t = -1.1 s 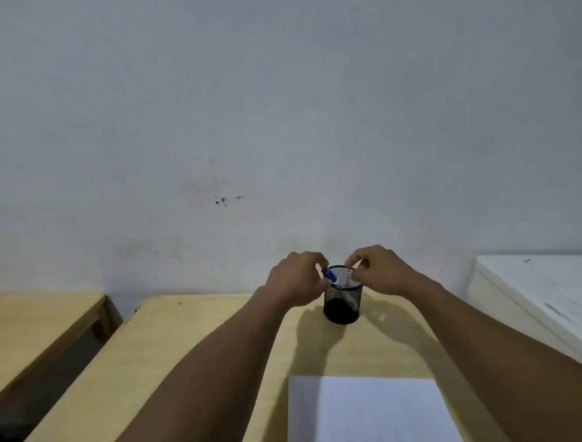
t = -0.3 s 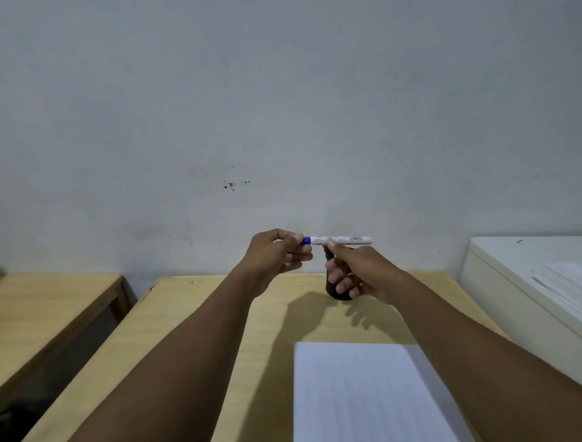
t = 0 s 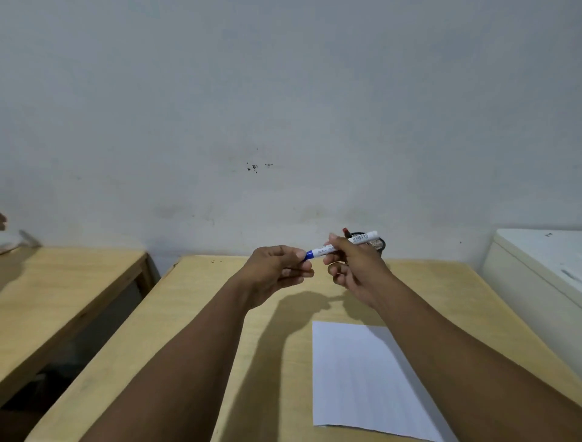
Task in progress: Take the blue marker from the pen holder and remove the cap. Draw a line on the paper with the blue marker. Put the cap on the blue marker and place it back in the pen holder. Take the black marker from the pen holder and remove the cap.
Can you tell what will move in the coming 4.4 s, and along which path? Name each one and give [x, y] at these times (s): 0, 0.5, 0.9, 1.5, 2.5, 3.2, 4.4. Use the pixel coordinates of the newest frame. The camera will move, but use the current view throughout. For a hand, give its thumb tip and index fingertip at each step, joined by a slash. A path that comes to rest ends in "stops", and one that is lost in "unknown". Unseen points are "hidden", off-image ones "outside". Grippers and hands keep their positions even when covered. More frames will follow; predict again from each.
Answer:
blue marker with white barrel: [342, 245] [355, 278] [347, 306] [357, 291] [364, 221] [360, 247] [357, 247]
blue marker cap: [307, 255] [288, 311] [293, 319] [292, 315] [331, 228] [352, 238] [347, 236]
left hand: [303, 255]/[306, 257] [289, 316]/[290, 316] [314, 336]/[301, 316] [301, 322]/[297, 322] [332, 228]/[330, 234] [345, 238]/[349, 233] [282, 310]/[285, 310]
right hand: [328, 236]/[325, 249] [329, 286]/[331, 288] [321, 315]/[326, 317] [333, 296]/[334, 299] [345, 218]/[342, 235] [379, 228]/[383, 242] [334, 284]/[335, 289]

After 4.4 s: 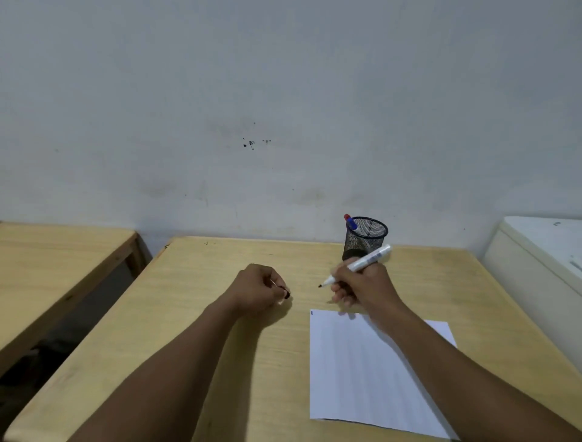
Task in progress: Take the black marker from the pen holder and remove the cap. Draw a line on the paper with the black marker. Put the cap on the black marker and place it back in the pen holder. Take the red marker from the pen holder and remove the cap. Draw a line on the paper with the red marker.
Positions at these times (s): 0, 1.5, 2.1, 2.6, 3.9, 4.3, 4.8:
black marker with white barrel: [357, 265] [375, 215] [364, 209] [361, 237] stops
black marker cap: [286, 294] [328, 221] [343, 209] [352, 223] stops
red marker with white barrel: hidden hidden hidden hidden [323, 269] [357, 262] [350, 290]
red marker cap: [346, 217] [346, 217] [346, 217] [346, 217] [293, 279] [289, 300] [297, 305]
left hand: [279, 297]/[282, 297] [326, 221]/[327, 225] [347, 206]/[338, 214] [340, 210]/[346, 203] [289, 282]/[286, 286] [283, 304]/[280, 303] [295, 305]/[292, 304]
right hand: [334, 272]/[335, 278] [349, 209]/[346, 218] [377, 183]/[368, 225] [389, 203]/[390, 225] [304, 266]/[306, 275] [343, 270]/[335, 275] [326, 299]/[330, 303]

